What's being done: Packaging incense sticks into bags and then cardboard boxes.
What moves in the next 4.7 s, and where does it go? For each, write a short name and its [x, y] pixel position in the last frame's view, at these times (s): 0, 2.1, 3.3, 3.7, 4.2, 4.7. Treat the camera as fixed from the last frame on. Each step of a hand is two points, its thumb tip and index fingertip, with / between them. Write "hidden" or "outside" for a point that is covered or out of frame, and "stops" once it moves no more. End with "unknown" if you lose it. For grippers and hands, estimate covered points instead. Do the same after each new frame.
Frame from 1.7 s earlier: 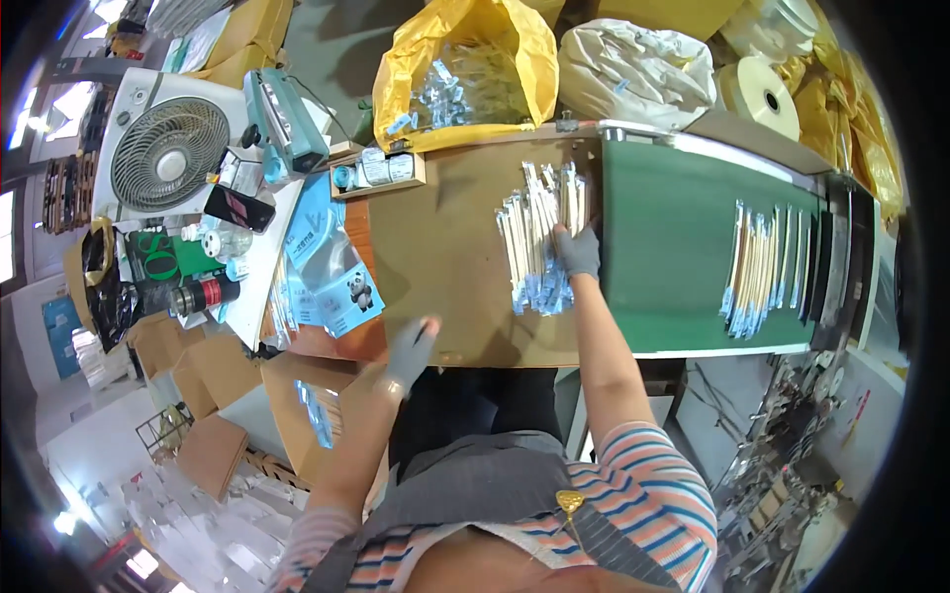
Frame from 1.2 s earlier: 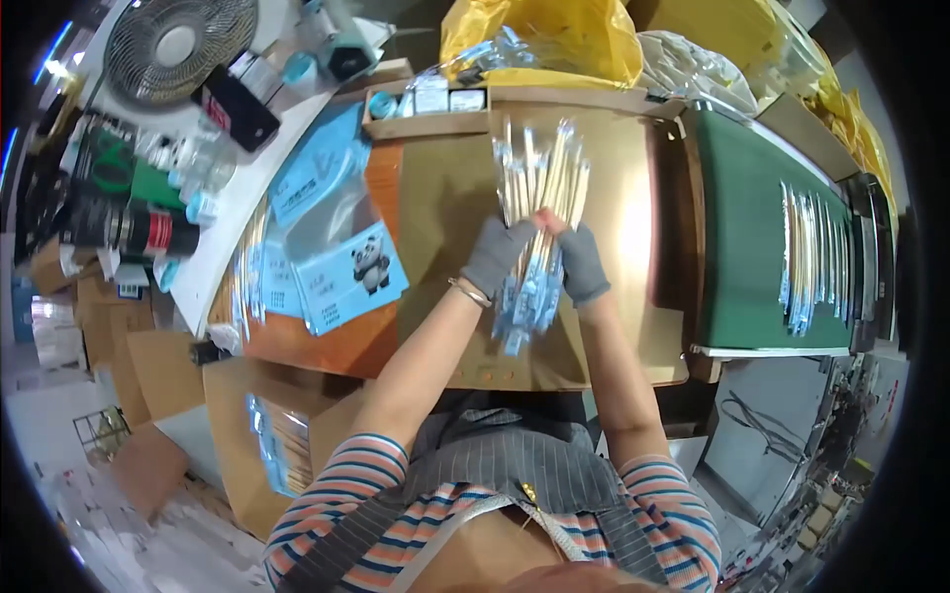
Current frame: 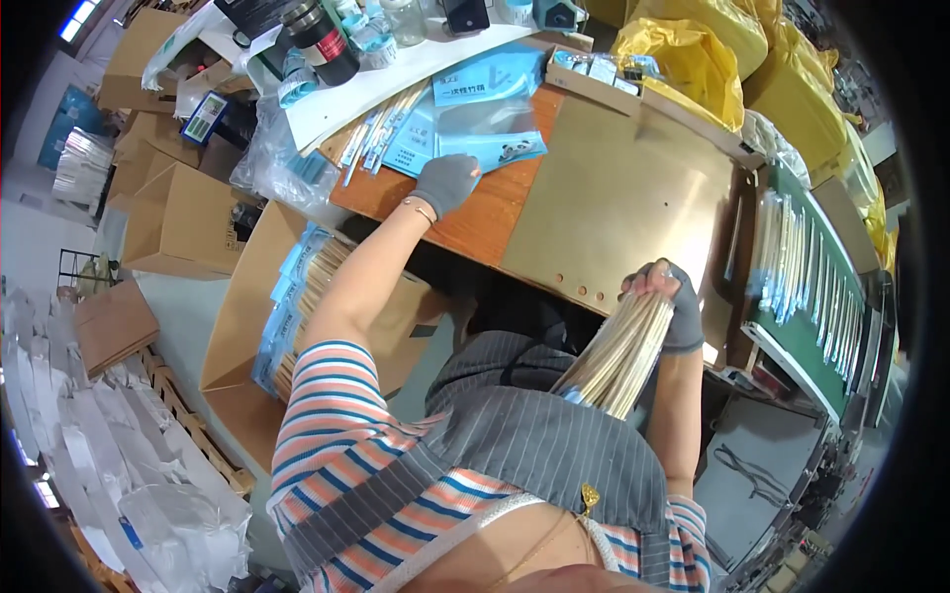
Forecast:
bundle of wrapped sticks with blue ends: [623, 344] [578, 307] hidden hidden hidden hidden
blue and clear panda bag: [485, 119] [578, 311] hidden hidden hidden hidden
bundle of wrapped sticks with blue ends: hidden [677, 258] [711, 235] [661, 220] stops
left hand: [476, 176]/[471, 175] [564, 270]/[605, 280] [447, 224]/[450, 210] [627, 209]/[622, 183] [632, 203]/[620, 174] [633, 203]/[623, 173]
right hand: [660, 284]/[651, 288] [632, 306]/[613, 289] [703, 224]/[742, 222] [689, 226]/[693, 228] [661, 308]/[676, 301] [661, 308]/[676, 301]

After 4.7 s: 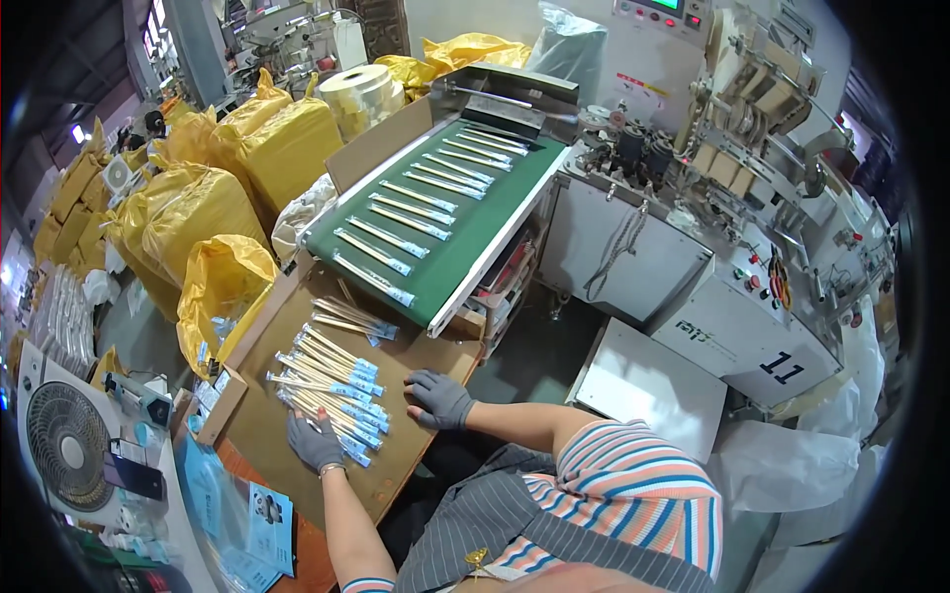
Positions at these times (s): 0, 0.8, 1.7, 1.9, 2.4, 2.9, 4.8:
bundle of wrapped sticks with blue ends: [331, 390] [331, 390] [331, 390] [331, 390] [331, 390] [341, 382] [408, 499]
left hand: [320, 412]/[294, 410] [320, 412]/[294, 409] [323, 419]/[297, 416] [325, 418]/[298, 413] [329, 420]/[299, 417] [306, 391]/[307, 398] [321, 517]/[296, 518]
right hand: [413, 410]/[409, 392] [413, 411]/[410, 393] [416, 318]/[407, 294] [451, 194]/[467, 169] [443, 208]/[433, 199] [321, 324]/[344, 298] [345, 458]/[353, 464]

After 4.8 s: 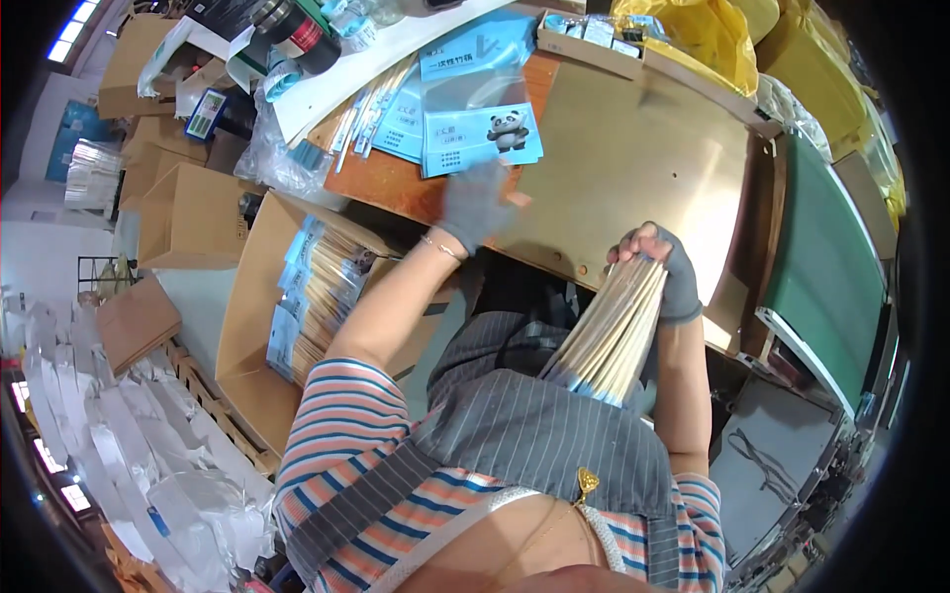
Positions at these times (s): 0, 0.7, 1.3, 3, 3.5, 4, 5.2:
bundle of wrapped sticks with blue ends: [613, 326] [599, 326] [591, 321] [543, 317] [293, 307] [319, 302] hidden
blue and clear panda bag: [477, 96] [473, 106] [533, 150] [550, 311] [290, 316] [317, 302] hidden
blue and clear panda bag: hidden hidden hidden [533, 211] [533, 211] [554, 204] [588, 220]
left hand: [521, 198]/[507, 168] [460, 124]/[451, 135] [584, 221]/[568, 218] [558, 238]/[595, 255] [284, 322]/[290, 311] [285, 286]/[280, 284] [611, 296]/[600, 252]
right hand: [648, 241]/[638, 248] [637, 235]/[624, 245] [615, 235]/[592, 210] [576, 325]/[561, 315] [600, 281]/[594, 228] [603, 283]/[626, 240] [617, 249]/[613, 254]

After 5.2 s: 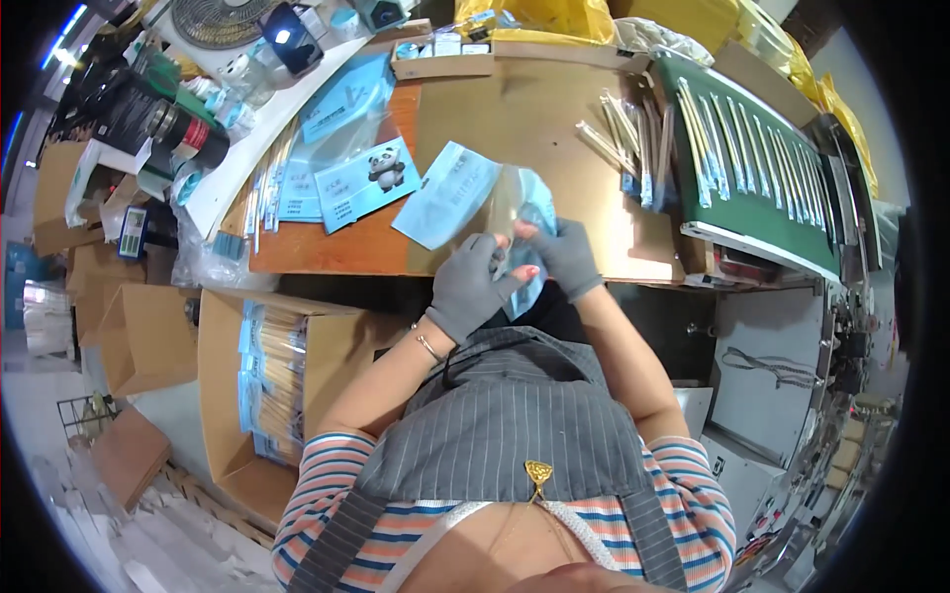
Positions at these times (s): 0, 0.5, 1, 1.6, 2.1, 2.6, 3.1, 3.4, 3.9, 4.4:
blue and clear panda bag: [490, 215] [434, 129] [382, 136] [381, 146] [381, 146] [358, 145] [358, 186] [362, 147] [363, 156] [363, 156]
bundle of wrapped sticks with blue ends: [629, 145] [629, 145] [629, 145] [574, 158] stops
left hand: [529, 274]/[504, 239] [439, 218]/[443, 188] [405, 202]/[404, 186] [566, 174]/[547, 148] [504, 176]/[485, 141] [323, 203]/[331, 195] [345, 253]/[354, 253] [356, 220]/[361, 216] [483, 209]/[489, 226] [537, 191]/[523, 164]
right hand: [520, 230]/[522, 237] [499, 218]/[496, 232] [489, 187]/[515, 164] [599, 159]/[606, 149] [618, 234]/[635, 219] [609, 230]/[622, 217] [610, 233]/[621, 223] [607, 228]/[619, 218] [613, 223]/[624, 214] [619, 236]/[638, 217]

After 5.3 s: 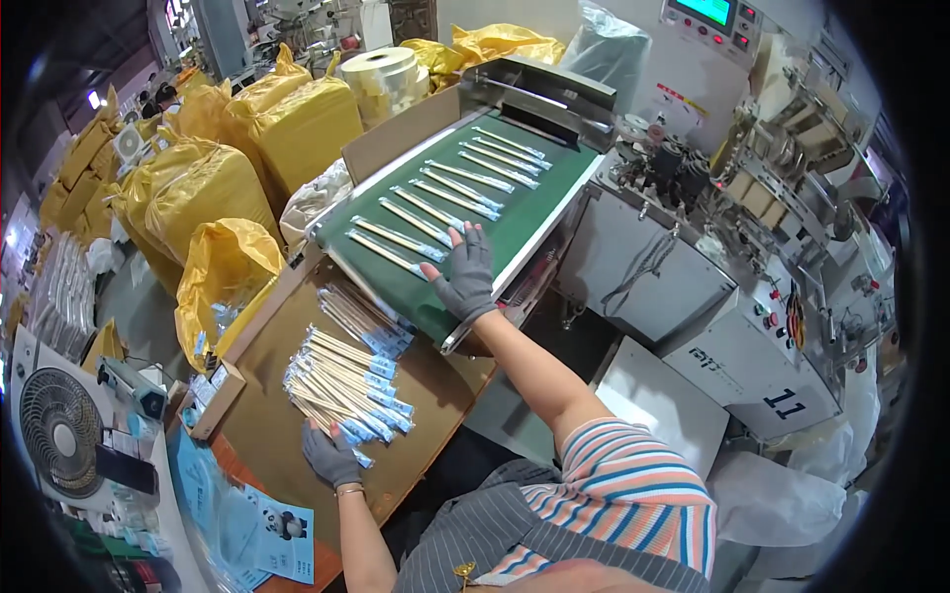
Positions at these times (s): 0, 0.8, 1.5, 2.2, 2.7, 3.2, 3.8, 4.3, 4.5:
blue and clear panda bag: [240, 516] [240, 516] [240, 516] [240, 516] [240, 516] [240, 516] [309, 523] [311, 513] [320, 497]
bundle of wrapped sticks with blue ends: [346, 388] [346, 388] [346, 388] [342, 410] [312, 449] [411, 526] [413, 530] [409, 535] [424, 514]
left hand: [332, 427]/[310, 420] [338, 420]/[308, 416] [347, 417]/[316, 411] [317, 387]/[324, 388] [343, 464]/[295, 427] [357, 529]/[328, 523] [369, 560]/[348, 551] [324, 491]/[326, 492] [342, 488]/[339, 490]
right hand: [426, 266]/[456, 229] [434, 240]/[458, 206] [423, 255]/[406, 239] [325, 392]/[332, 392] [314, 476]/[276, 412] [354, 495]/[357, 501] [351, 496]/[360, 494] [342, 510]/[321, 505] [359, 486]/[339, 482]

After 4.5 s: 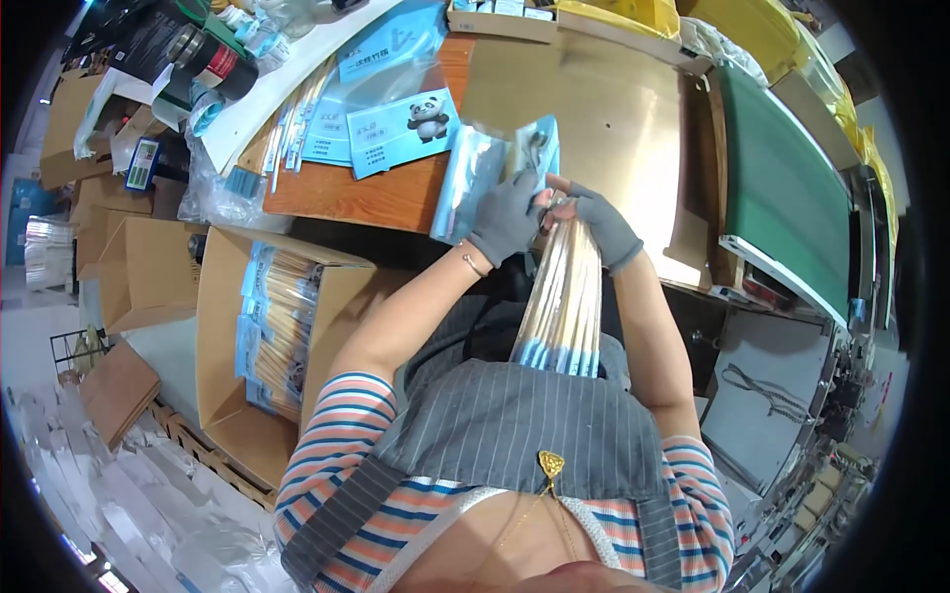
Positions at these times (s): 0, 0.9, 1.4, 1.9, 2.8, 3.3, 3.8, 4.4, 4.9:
blue and clear panda bag: [502, 170] [554, 218] [621, 110] [624, 152] [596, 189] [320, 278] [277, 331] hidden hidden
bundle of wrapped sticks with blue ends: [561, 289] [560, 294] [633, 131] [632, 167] [598, 197] [280, 293] [279, 332] hidden hidden
left hand: [544, 190]/[534, 188] [525, 317]/[523, 313] [627, 62]/[601, 52] [646, 114]/[612, 102] [491, 91]/[500, 170] [262, 270]/[316, 251] [305, 312]/[313, 297] [536, 142]/[526, 118] [557, 147]/[543, 126]
right hand: [565, 208]/[539, 183] [578, 328]/[579, 314] [710, 101]/[695, 82] [660, 118]/[669, 94] [668, 135]/[658, 133] [571, 263]/[548, 211] [556, 227]/[571, 199] [547, 233]/[570, 201] [653, 141]/[690, 144]

